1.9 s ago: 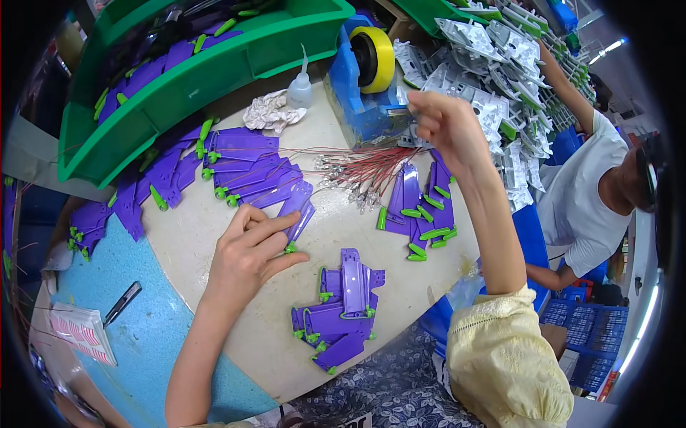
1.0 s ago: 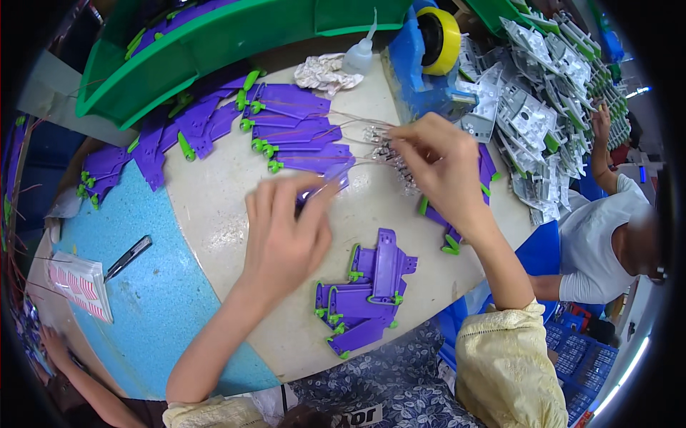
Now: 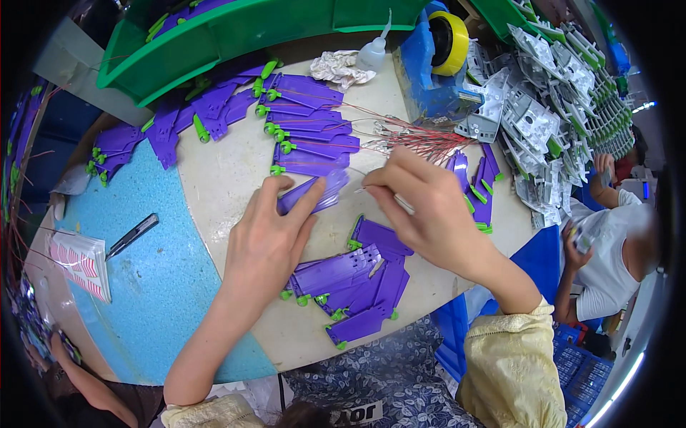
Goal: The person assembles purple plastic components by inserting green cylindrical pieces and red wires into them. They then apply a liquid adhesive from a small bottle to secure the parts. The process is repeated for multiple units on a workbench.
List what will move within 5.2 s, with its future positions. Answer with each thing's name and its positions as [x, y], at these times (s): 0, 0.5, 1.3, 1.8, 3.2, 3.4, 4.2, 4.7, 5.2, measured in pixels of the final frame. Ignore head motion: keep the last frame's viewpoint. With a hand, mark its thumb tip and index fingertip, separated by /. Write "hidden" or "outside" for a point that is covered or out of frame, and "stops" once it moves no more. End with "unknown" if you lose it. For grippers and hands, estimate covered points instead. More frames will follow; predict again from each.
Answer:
purple plastic wing with green propeller: [315, 195] [338, 196] [340, 178] [339, 180] [324, 167] stops
purple plastic wing with green propeller: [334, 272] [334, 272] [334, 272] [334, 272] [334, 272] [337, 270] [341, 201] [347, 198] [343, 201]
thin red wire with LED: [362, 189] [339, 211] [348, 182] [349, 184] [333, 172] [333, 172] hidden hidden hidden
thin red wire with LED: hidden hidden hidden hidden [402, 125] [374, 138] [341, 209] [344, 206] [347, 202]
left hand: [308, 225]/[315, 186] [337, 224]/[326, 170] [339, 224]/[326, 204] [341, 222]/[338, 158] [312, 251]/[311, 214] [306, 299]/[315, 273] [341, 225]/[322, 168] [340, 228]/[327, 199] [341, 226]/[321, 192]
right hand: [373, 191]/[380, 190] [342, 218]/[337, 213] [469, 79]/[469, 83] [399, 188]/[385, 184] [408, 135]/[402, 132] [392, 150]/[384, 143] [345, 208]/[342, 201] [350, 217]/[341, 208] [349, 221]/[339, 215]

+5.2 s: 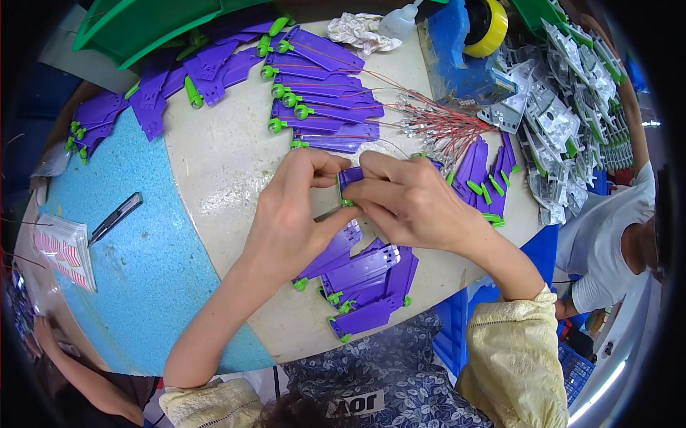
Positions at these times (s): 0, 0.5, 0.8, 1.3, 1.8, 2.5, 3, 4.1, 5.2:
purple plastic wing with green propeller: [356, 180] [361, 171] [367, 209] [354, 178] [361, 177] [369, 170] [372, 170] [333, 141] [333, 141]
purple plastic wing with green propeller: [330, 249] [330, 249] [330, 249] [330, 249] [330, 249] [330, 249] [330, 249] [334, 227] [352, 179]
purple plastic wing with green propeller: hidden hidden hidden hidden [420, 205] [420, 205] [420, 205] [439, 182] [466, 197]
thin red wire with LED: [360, 181] [363, 177] [361, 178] [358, 180] [375, 166] [390, 167] [396, 164] [372, 161] hidden
left hand: [353, 208]/[334, 169] [352, 207]/[331, 170] [376, 244]/[342, 169] [341, 213]/[333, 175] [346, 218]/[342, 197] [351, 224]/[330, 204] [354, 214]/[374, 142] [321, 204]/[325, 192] [326, 189]/[330, 140]
right hand: [362, 203]/[352, 195] [375, 176]/[377, 169] [376, 200]/[375, 195] [375, 179]/[377, 177] [390, 167]/[392, 167] [503, 69]/[494, 86] [381, 209]/[365, 189] [447, 208]/[468, 184] [430, 119]/[441, 117]

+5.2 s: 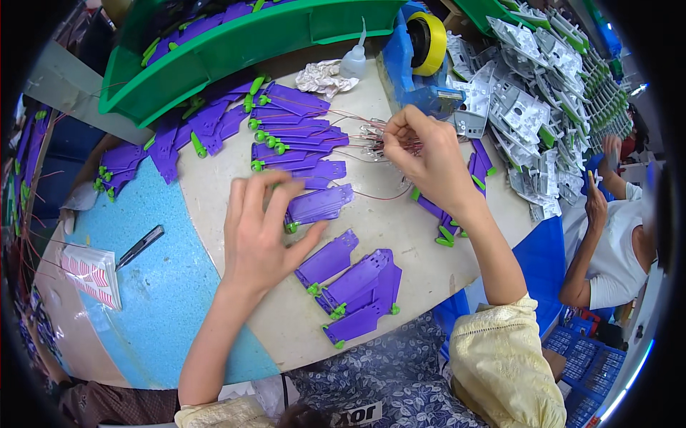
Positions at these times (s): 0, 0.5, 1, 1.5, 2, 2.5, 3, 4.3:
purple plastic wing with green propeller: [319, 204] [311, 205] [324, 214] [328, 202] [333, 199] [328, 197] [331, 199] [297, 187]
purple plastic wing with green propeller: [327, 260] [327, 260] [327, 260] [327, 260] [327, 260] [327, 260] [327, 260] [331, 226]
thin red wire with LED: [381, 144] [345, 200] [327, 227] [333, 211] [365, 180] [357, 189] [353, 186] [347, 188]
left hand: [307, 216]/[302, 175] [302, 232]/[292, 210] [330, 238]/[310, 201] [327, 239]/[312, 214] [331, 242]/[316, 228] [329, 242]/[320, 213] [329, 236]/[324, 215] [335, 245]/[319, 208]
right hand: [387, 143]/[395, 139] [373, 220]/[374, 212] [334, 230]/[326, 221] [340, 213]/[339, 207] [393, 132]/[403, 122] [431, 132]/[430, 143] [351, 213]/[339, 199] [341, 241]/[335, 238]

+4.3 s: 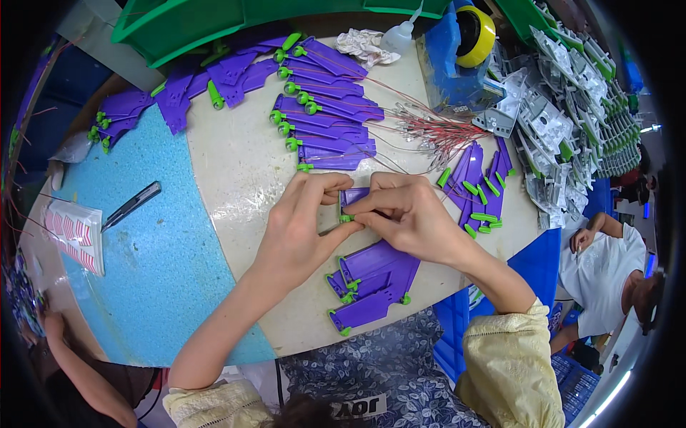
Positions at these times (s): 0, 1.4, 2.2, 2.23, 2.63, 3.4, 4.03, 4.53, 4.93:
purple plastic wing with green propeller: [358, 200] [366, 176] [353, 162] stops
purple plastic wing with green propeller: [374, 260] [374, 260] [366, 229] [361, 221] [365, 198] [358, 203] [359, 198] [366, 191] [359, 199]
thin red wire with LED: [356, 214] [399, 165] [398, 165] [398, 165] [398, 165] hidden hidden hidden hidden
thin red wire with LED: hidden hidden hidden hidden [400, 105] [356, 208] [360, 211] [357, 209] [360, 204]
left hand: [354, 222]/[346, 180] [355, 217]/[360, 158] [354, 257]/[363, 237] [349, 249]/[360, 229] [340, 224]/[354, 197] [352, 227]/[347, 172] [357, 227]/[352, 176] [359, 225]/[349, 192] [353, 221]/[349, 193]
right hand: [363, 218]/[357, 214] [389, 205]/[375, 190] [407, 102]/[412, 105] [408, 101]/[413, 103] [406, 109]/[411, 104] [363, 210]/[364, 202] [368, 218]/[357, 209] [362, 214]/[355, 212] [358, 214]/[352, 212]

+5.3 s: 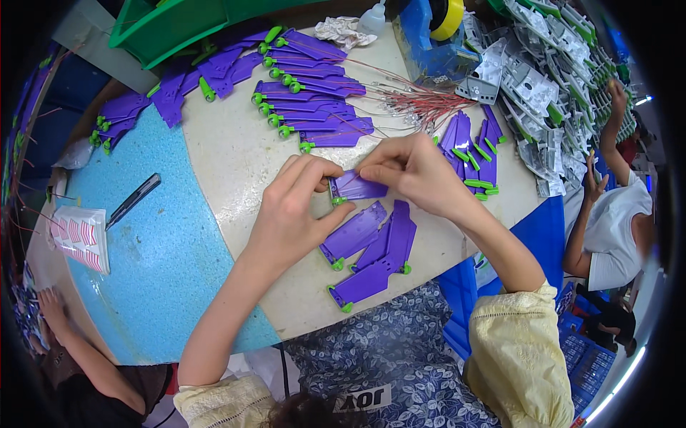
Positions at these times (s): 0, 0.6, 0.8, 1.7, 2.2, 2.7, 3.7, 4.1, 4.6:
purple plastic wing with green propeller: [358, 185] [361, 156] [356, 157] [356, 151] [337, 138] stops
purple plastic wing with green propeller: [353, 233] [353, 233] [353, 233] [353, 233] [357, 226] [353, 172] [353, 175] [352, 172] [349, 168]
thin red wire with LED: [356, 178] [366, 160] [383, 148] [382, 144] [368, 143] hidden hidden hidden hidden
thin red wire with LED: hidden hidden hidden hidden [390, 79] [380, 159] [354, 192] [353, 187] hidden
left hand: [349, 201]/[340, 171] [356, 211]/[329, 196] [354, 211]/[338, 187] [350, 196]/[346, 157] [340, 242]/[358, 217] [338, 204]/[350, 160] [351, 204]/[343, 156] [352, 202]/[342, 156] [348, 202]/[341, 162]
right hand: [361, 175]/[364, 175] [378, 157]/[383, 146] [451, 71]/[457, 68] [364, 181]/[349, 165] [396, 82]/[395, 83] [393, 169]/[394, 155] [358, 196]/[353, 188] [359, 187]/[350, 183] [359, 187]/[353, 183]

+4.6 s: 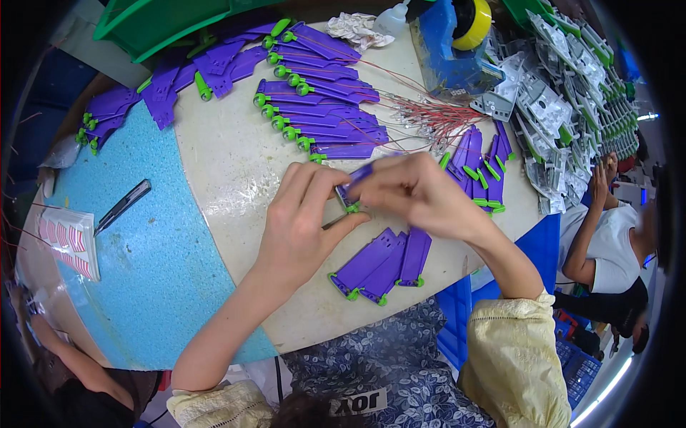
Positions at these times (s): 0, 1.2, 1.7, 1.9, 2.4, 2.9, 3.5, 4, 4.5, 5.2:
purple plastic wing with green propeller: [357, 182] [366, 176] [363, 176] [368, 180] [350, 164] [353, 153] stops
purple plastic wing with green propeller: [363, 260] [363, 260] [363, 260] [363, 260] [363, 260] [359, 202] [338, 192] [367, 194] [380, 173] [375, 175]
thin red wire with LED: hidden [391, 153] [379, 159] [371, 165] [381, 149] hidden hidden hidden hidden hidden
thin red wire with LED: hidden hidden hidden hidden [408, 100] hidden hidden [361, 205] [386, 174] [398, 150]
left hand: [352, 216]/[348, 175] [360, 217]/[358, 160] [352, 218]/[361, 186] [355, 215]/[353, 154] [332, 196]/[331, 174] [329, 232]/[346, 196] [337, 215]/[323, 159] [358, 215]/[350, 168] [369, 226]/[354, 208] [365, 222]/[360, 192]
right hand: [366, 203]/[360, 198] [420, 166]/[410, 175] [399, 166]/[398, 159] [382, 164]/[389, 162] [416, 106]/[416, 102] [389, 96]/[406, 84] [344, 194]/[345, 189] [368, 209]/[361, 206] [394, 173]/[397, 163] [476, 93]/[478, 110]

